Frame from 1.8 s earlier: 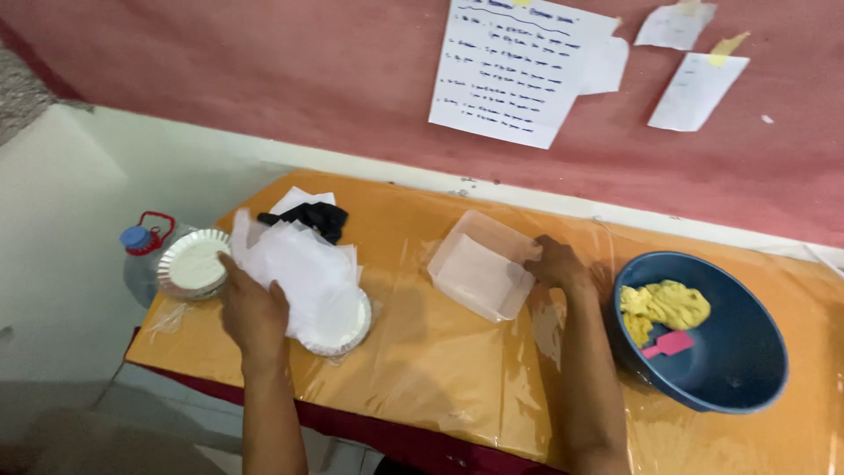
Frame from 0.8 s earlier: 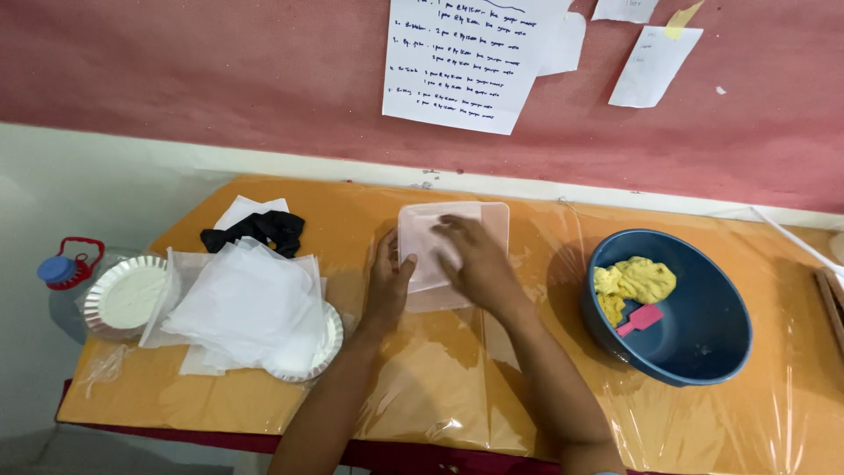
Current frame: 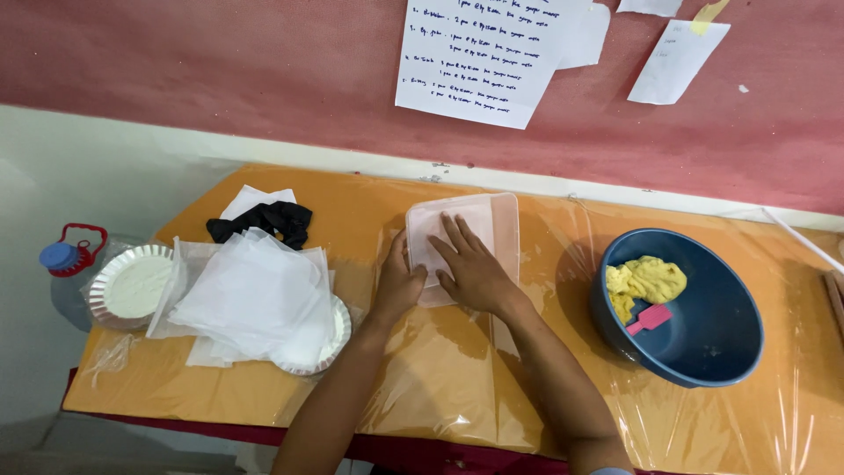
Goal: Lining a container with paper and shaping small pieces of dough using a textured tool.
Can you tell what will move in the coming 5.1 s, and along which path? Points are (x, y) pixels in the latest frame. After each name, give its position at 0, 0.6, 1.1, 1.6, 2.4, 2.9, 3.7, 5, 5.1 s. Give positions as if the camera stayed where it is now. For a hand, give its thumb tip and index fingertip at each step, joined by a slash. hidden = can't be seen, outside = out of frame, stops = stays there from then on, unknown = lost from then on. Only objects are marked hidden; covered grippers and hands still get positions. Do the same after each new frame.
clear square plastic container: (463, 249) (460, 250) (460, 249) (462, 249) (456, 258) (453, 259) (455, 262) (444, 260) (443, 260)
white paper liner sheet: (451, 241) (448, 242) (448, 242) (451, 243) (442, 267) stops
left hand: (423, 273)/(409, 228) (418, 275)/(408, 227) (420, 275)/(408, 229) (422, 279)/(410, 230) (418, 253)/(400, 243) (429, 295)/(424, 295) (440, 318)/(433, 314) stops
right hand: (440, 276)/(431, 242) (428, 282)/(429, 245) (427, 284)/(429, 239) (433, 279)/(431, 238) (445, 266)/(432, 263) (454, 280)/(440, 270) (450, 281)/(447, 252) (473, 313)/(479, 300) (479, 310)/(480, 295)

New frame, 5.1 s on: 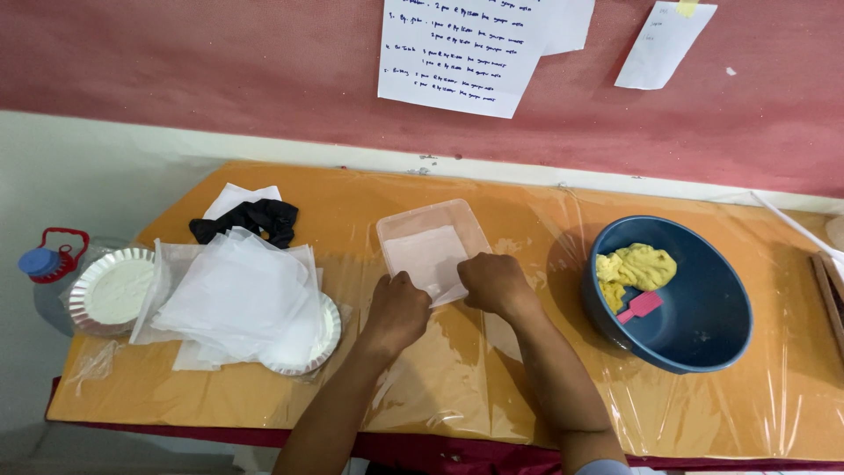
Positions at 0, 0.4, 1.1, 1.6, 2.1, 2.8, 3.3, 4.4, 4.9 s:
right hand: (471, 302)/(472, 287) (465, 304)/(457, 272) (450, 312)/(456, 297) (439, 279)/(438, 247) (444, 265)/(440, 243) (447, 246)/(443, 248) (447, 251)/(433, 243) (447, 279)/(455, 290) (439, 283)/(457, 279)

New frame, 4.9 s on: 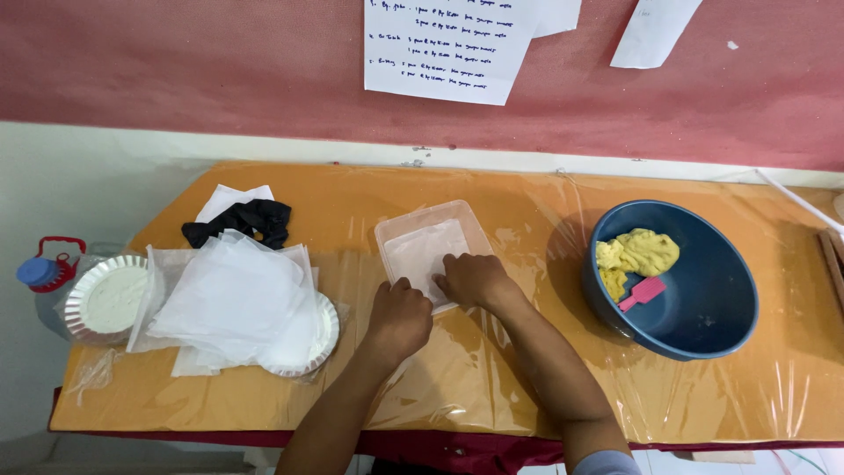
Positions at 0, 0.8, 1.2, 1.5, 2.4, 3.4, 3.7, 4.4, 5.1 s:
clear square plastic container: (433, 256) (435, 254) (436, 253) (443, 238) (467, 237) (462, 223) (465, 222) (527, 243) (588, 263)
white paper liner sheet: (429, 259) (424, 263) (427, 259) (435, 249) (459, 244) (455, 230) (456, 228) (516, 249) (576, 269)
blue plastic bowl: (671, 280) (671, 280) (671, 280) (671, 280) (671, 280) (682, 270) (713, 219) (531, 260) (429, 306)
large lump of yellow dough: (636, 256) (636, 256) (636, 256) (636, 256) (636, 256) (646, 250) (705, 210) (491, 246) (402, 287)
pink ridged paddle: (645, 292) (645, 292) (645, 292) (645, 292) (645, 292) (656, 286) (626, 288) (506, 298) (399, 342)
left hand: (422, 317)/(417, 322) (426, 315)/(420, 319) (427, 307)/(430, 302) (432, 297)/(436, 286) (450, 284)/(450, 270) (437, 266)/(423, 237) (439, 264)/(435, 242) (404, 241)/(402, 243) (366, 255)/(381, 225)
right hand: (436, 279)/(455, 274) (435, 275)/(428, 244) (431, 267)/(428, 242) (463, 258)/(449, 224) (661, 255)/(665, 229) (739, 276)/(732, 280) (772, 274)/(782, 239) (607, 262)/(605, 271) (475, 270)/(495, 231)

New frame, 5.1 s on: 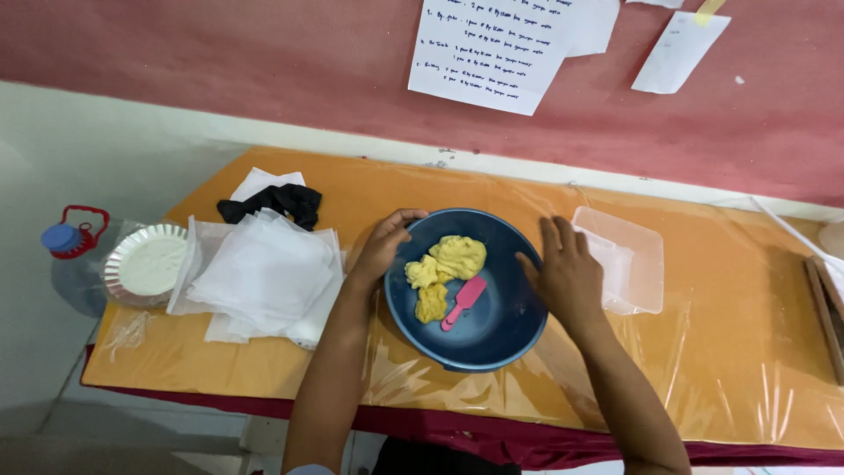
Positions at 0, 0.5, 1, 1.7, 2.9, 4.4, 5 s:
large lump of yellow dough: (446, 268) (437, 272) (451, 261) (450, 257) (474, 246) stops
left hand: (410, 239)/(426, 213) (412, 241)/(430, 215) (413, 241)/(431, 216) (411, 242)/(431, 218) (466, 241)/(476, 217) (481, 249)/(476, 203) (473, 241)/(477, 214)
right hand: (512, 259)/(534, 225) (462, 270)/(449, 262) (435, 323)/(422, 315) (444, 303)/(436, 296) (491, 217)/(488, 215) (477, 230)/(479, 211) (469, 233)/(471, 215)

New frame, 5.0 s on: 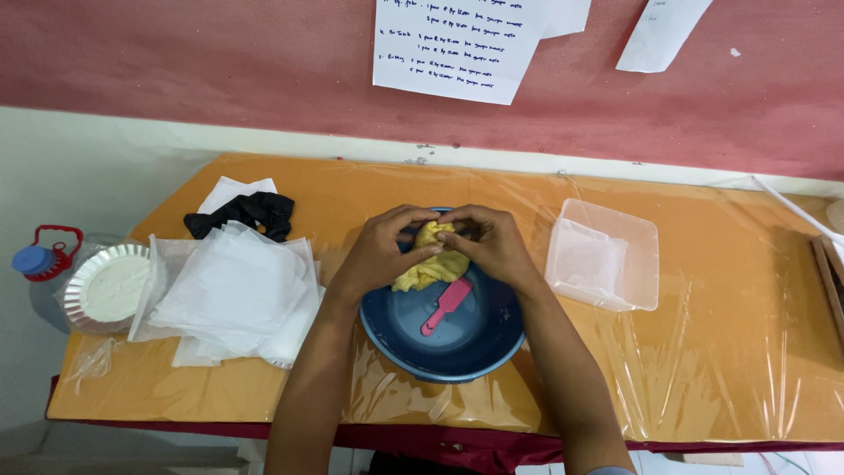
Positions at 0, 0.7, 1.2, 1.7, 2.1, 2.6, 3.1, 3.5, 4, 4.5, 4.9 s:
small piece of yellow dough: hidden (454, 232) (472, 206) (442, 219) (429, 222) (424, 220) (419, 212) (437, 247) (437, 249) (430, 246) (439, 243)
pink ridged paddle: (448, 302) (448, 302) (448, 302) (448, 302) (448, 302) (432, 323) (435, 278) (455, 240) (446, 240) (434, 235) (416, 227)
left hand: (439, 246)/(442, 216) (439, 244)/(440, 229) (433, 242)/(433, 231) (443, 241)/(432, 201) (434, 228)/(434, 214) (432, 227)/(428, 211) (424, 219)/(423, 202) (439, 254)/(438, 237) (437, 255)/(427, 234) (442, 252)/(431, 224) (417, 217)/(413, 224)
right hand: (436, 236)/(437, 217) (444, 234)/(450, 221) (467, 208)/(476, 199) (452, 219)/(450, 210) (447, 225)/(444, 214) (441, 318)/(432, 313) (428, 278)/(430, 260) (457, 219)/(466, 213) (449, 230)/(457, 210) (429, 253)/(424, 231) (433, 247)/(431, 227)

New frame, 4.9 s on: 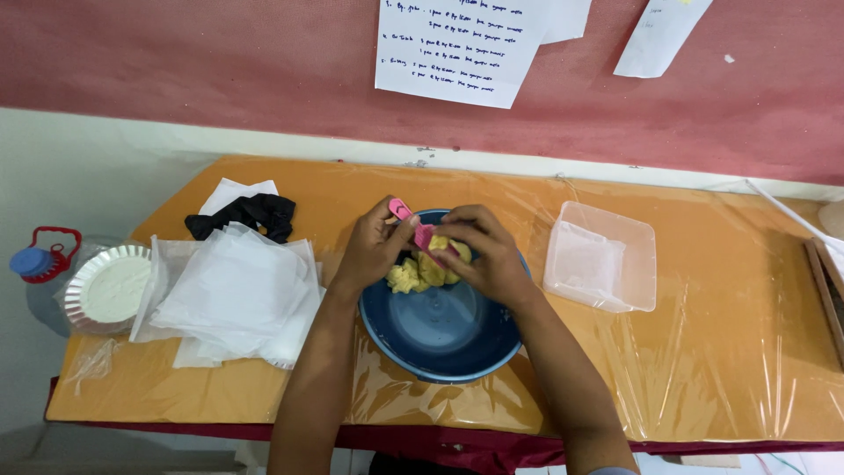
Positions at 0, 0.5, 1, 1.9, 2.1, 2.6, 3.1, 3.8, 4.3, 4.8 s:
small piece of yellow dough: (439, 243) (467, 207) (465, 210) (442, 215) (442, 214) (448, 220) (464, 231) (466, 235) (469, 231) (476, 227)
pink ridged paddle: (417, 227) (441, 211) (456, 211) (449, 200) (450, 199) (456, 206) (465, 222) (474, 222) stops
left hand: (417, 218)/(414, 224) (427, 229)/(402, 239) (449, 232)/(450, 231) (437, 220)/(458, 213) (434, 216)/(453, 227) (438, 223)/(454, 238) (447, 256)/(474, 251) (455, 253)/(450, 281) stops
right hand: (433, 247)/(431, 227) (458, 217)/(466, 198) (457, 216)/(462, 195) (445, 225)/(445, 222) (445, 226)/(445, 222) (462, 217)/(471, 210) (450, 227)/(449, 244) (459, 220)/(451, 250) (462, 220)/(454, 252) (453, 223)/(466, 256)

